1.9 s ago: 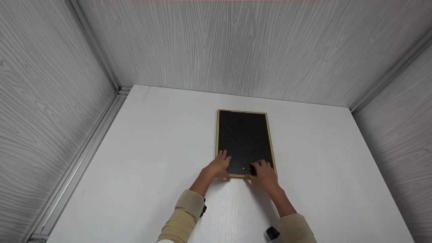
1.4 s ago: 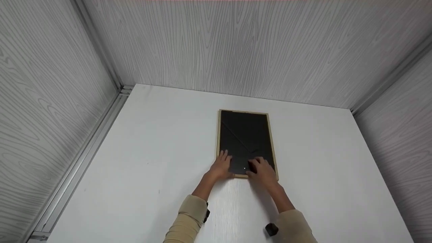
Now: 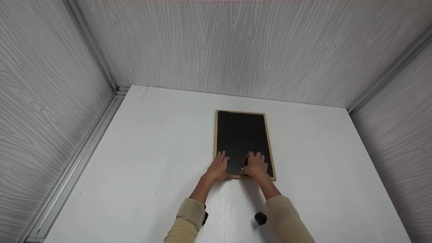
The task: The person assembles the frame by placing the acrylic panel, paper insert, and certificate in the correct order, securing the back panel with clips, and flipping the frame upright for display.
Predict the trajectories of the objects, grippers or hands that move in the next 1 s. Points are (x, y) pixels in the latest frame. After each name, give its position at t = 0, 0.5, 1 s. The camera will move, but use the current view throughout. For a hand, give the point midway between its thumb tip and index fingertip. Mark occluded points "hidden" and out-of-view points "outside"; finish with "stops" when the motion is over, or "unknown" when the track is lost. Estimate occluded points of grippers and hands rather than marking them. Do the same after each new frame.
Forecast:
right hand: (241, 162) (255, 153) (259, 159)

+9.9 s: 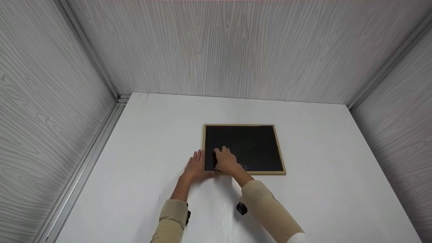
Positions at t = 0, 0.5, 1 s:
right hand: (212, 154) (260, 138) (264, 146)

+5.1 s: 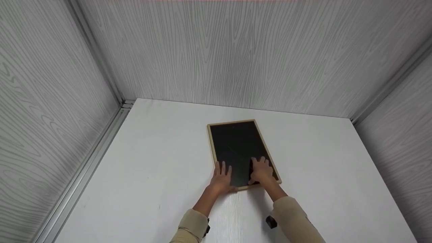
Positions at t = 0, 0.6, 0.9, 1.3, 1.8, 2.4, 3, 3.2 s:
right hand: (248, 167) (252, 166) (259, 164) (257, 169) (251, 176) (252, 166) (254, 157) (254, 155)

